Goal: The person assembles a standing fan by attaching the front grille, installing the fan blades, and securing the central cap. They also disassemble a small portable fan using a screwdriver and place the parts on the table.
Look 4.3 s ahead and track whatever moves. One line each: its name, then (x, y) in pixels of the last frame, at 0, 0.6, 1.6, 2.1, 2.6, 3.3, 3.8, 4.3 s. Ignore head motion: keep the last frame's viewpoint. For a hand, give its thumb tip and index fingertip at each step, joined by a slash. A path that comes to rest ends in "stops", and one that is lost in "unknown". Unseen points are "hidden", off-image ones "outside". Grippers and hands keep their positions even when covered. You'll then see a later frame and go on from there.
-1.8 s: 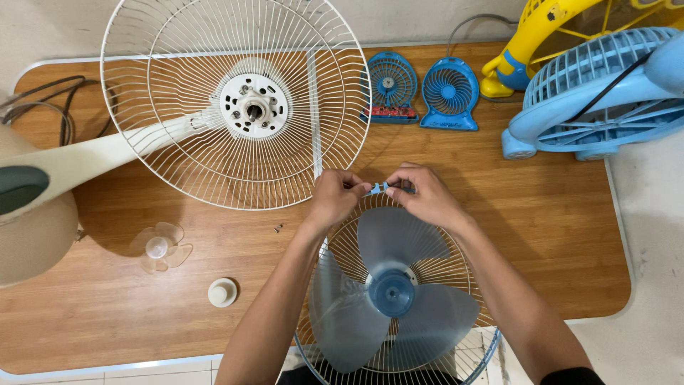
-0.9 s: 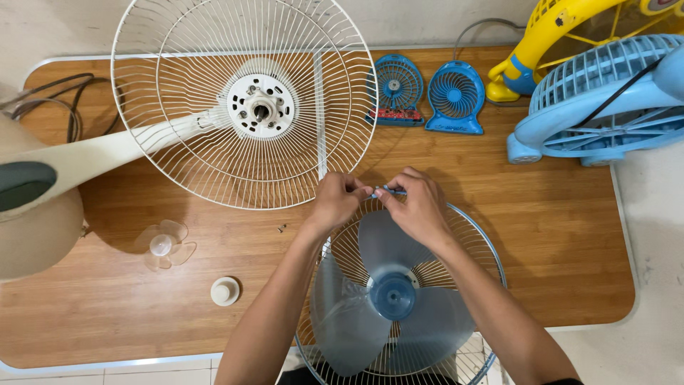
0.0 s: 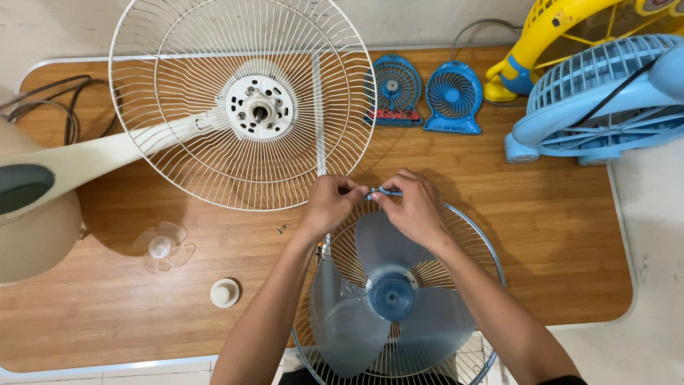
orange and black screwdriver: hidden hidden hidden hidden (319, 237) (316, 192) (331, 188) (331, 191)
left hand: (364, 189)/(362, 196) (363, 190)/(359, 196) (365, 193)/(362, 193) (362, 194)/(362, 193) (325, 215)/(306, 210) (315, 187)/(306, 186) stops

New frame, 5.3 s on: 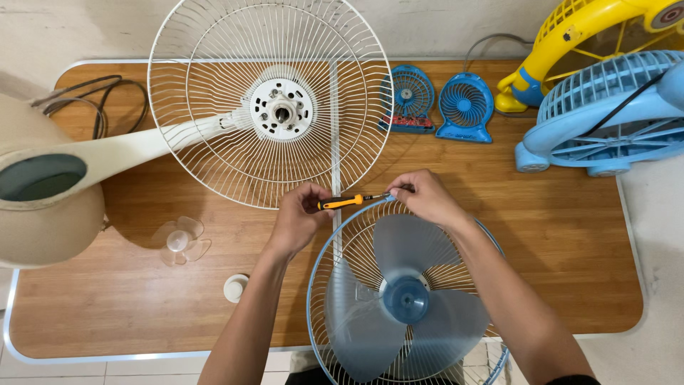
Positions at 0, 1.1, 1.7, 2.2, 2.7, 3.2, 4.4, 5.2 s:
left hand: (334, 212)/(331, 198) (343, 197)/(346, 195) (354, 205)/(351, 199) (354, 209)/(349, 202) (349, 199)/(351, 207) (357, 200)/(355, 194) (356, 207)/(350, 200) (358, 205)/(354, 197)

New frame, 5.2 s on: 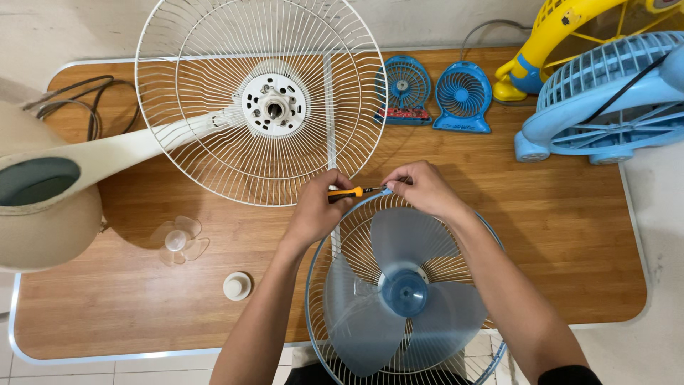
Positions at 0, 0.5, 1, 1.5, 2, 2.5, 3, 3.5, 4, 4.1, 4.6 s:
blue-rimmed wire front grille: (407, 292) (407, 293) (408, 293) (407, 293) (408, 293) (407, 292) (406, 291) (408, 291) (410, 289) (410, 287) (426, 286)
orange and black screwdriver: (351, 192) (352, 194) (354, 195) (354, 191) (356, 193) (356, 192) (354, 190) (357, 190) (357, 188) (357, 184) (378, 174)
left hand: (353, 198)/(349, 190) (351, 199)/(348, 191) (350, 190)/(344, 203) (352, 184)/(345, 189) (353, 198)/(350, 194) (348, 186)/(347, 197) (355, 198)/(349, 191) (355, 184)/(349, 197) (363, 190)/(359, 185) (359, 185)/(355, 183) (370, 184)/(377, 168)
right hand: (387, 186)/(384, 184) (388, 186)/(384, 183) (388, 185)/(384, 183) (388, 186)/(384, 184) (396, 185)/(393, 185) (389, 187)/(386, 183) (388, 186)/(385, 183) (389, 185)/(386, 182) (392, 182)/(389, 180) (396, 179)/(390, 175) (435, 186)/(427, 171)

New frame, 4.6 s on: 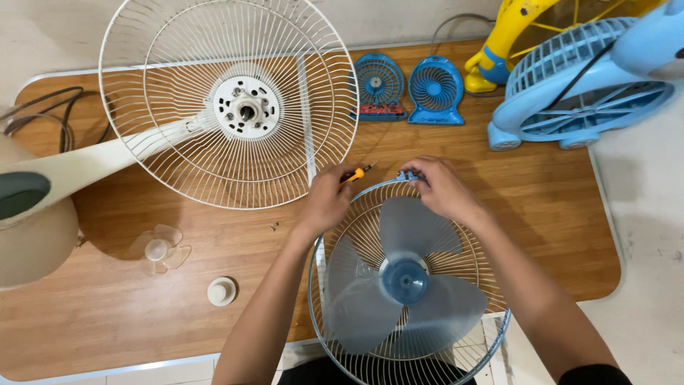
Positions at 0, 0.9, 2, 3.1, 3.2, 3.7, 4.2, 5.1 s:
blue-rimmed wire front grille: (409, 282) (439, 260) (444, 260) (440, 250) (440, 249) (437, 243) (430, 215) (432, 211)
translucent blue three-blade propeller: (405, 280) (452, 247) (464, 253) (454, 246) (454, 245) (447, 240) (435, 218) (433, 217)
orange and black screwdriver: (355, 174) (387, 154) (391, 144) stops
left hand: (348, 185)/(355, 169) (382, 157)/(387, 146) (396, 164)/(392, 163) (379, 171)/(374, 164) (372, 176)/(367, 169) (352, 191)/(347, 190) (344, 171)/(340, 165) (339, 221)/(330, 217)
right hand: (412, 183)/(403, 169) (472, 165)/(465, 149) (489, 164)/(489, 154) (475, 149)/(476, 142) (473, 148)/(478, 143) (529, 194)/(524, 181) (522, 171)/(520, 157) (533, 237)/(536, 227)

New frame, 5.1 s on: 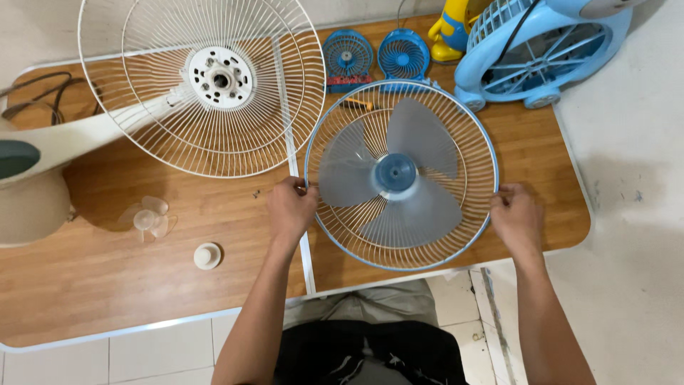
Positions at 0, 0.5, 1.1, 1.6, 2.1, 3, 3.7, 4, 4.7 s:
translucent blue three-blade propeller: (395, 173) (392, 177) (395, 173) (395, 178) (394, 178) (392, 179) (393, 178) (398, 174) (389, 154)
left hand: (312, 186)/(304, 183) (313, 199)/(302, 196) (317, 190)/(306, 167) (324, 215)/(311, 204) (329, 218)/(311, 206) (318, 218)/(306, 205) (368, 205)/(366, 167) (397, 203)/(381, 153) (389, 185)/(365, 132)
right hand: (496, 195)/(500, 187) (487, 204)/(493, 198) (481, 209)/(488, 202) (345, 243)/(345, 223) (329, 255)/(332, 235) (325, 239)/(329, 234) (405, 197)/(419, 165) (413, 189)/(419, 181) (411, 159)/(421, 154)

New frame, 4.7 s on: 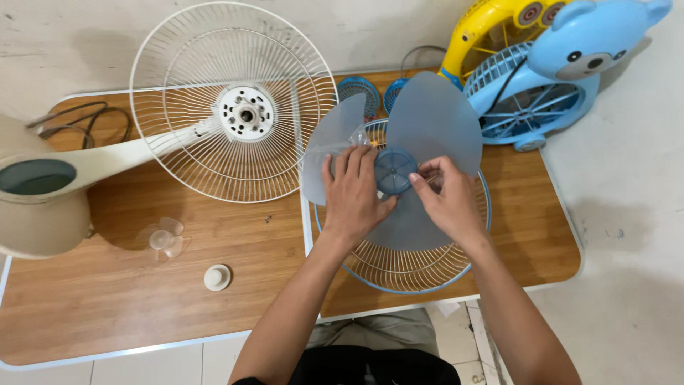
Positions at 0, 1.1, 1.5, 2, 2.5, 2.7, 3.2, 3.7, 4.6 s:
translucent blue three-blade propeller: (393, 171) (245, 132) (242, 121) stops
left hand: (392, 199)/(373, 151) (262, 155)/(217, 116) (259, 146)/(216, 105) (258, 145)/(218, 106) (258, 145)/(221, 104) (255, 144)/(224, 101) (258, 140)/(218, 102) (250, 143)/(220, 97) (262, 140)/(221, 106)
right hand: (413, 176)/(421, 173) (260, 132)/(269, 121) (257, 122)/(266, 112) (259, 122)/(268, 114) (261, 122)/(270, 114) (260, 121)/(269, 113) (251, 113)/(248, 95) (255, 120)/(256, 104) (256, 115)/(252, 98)

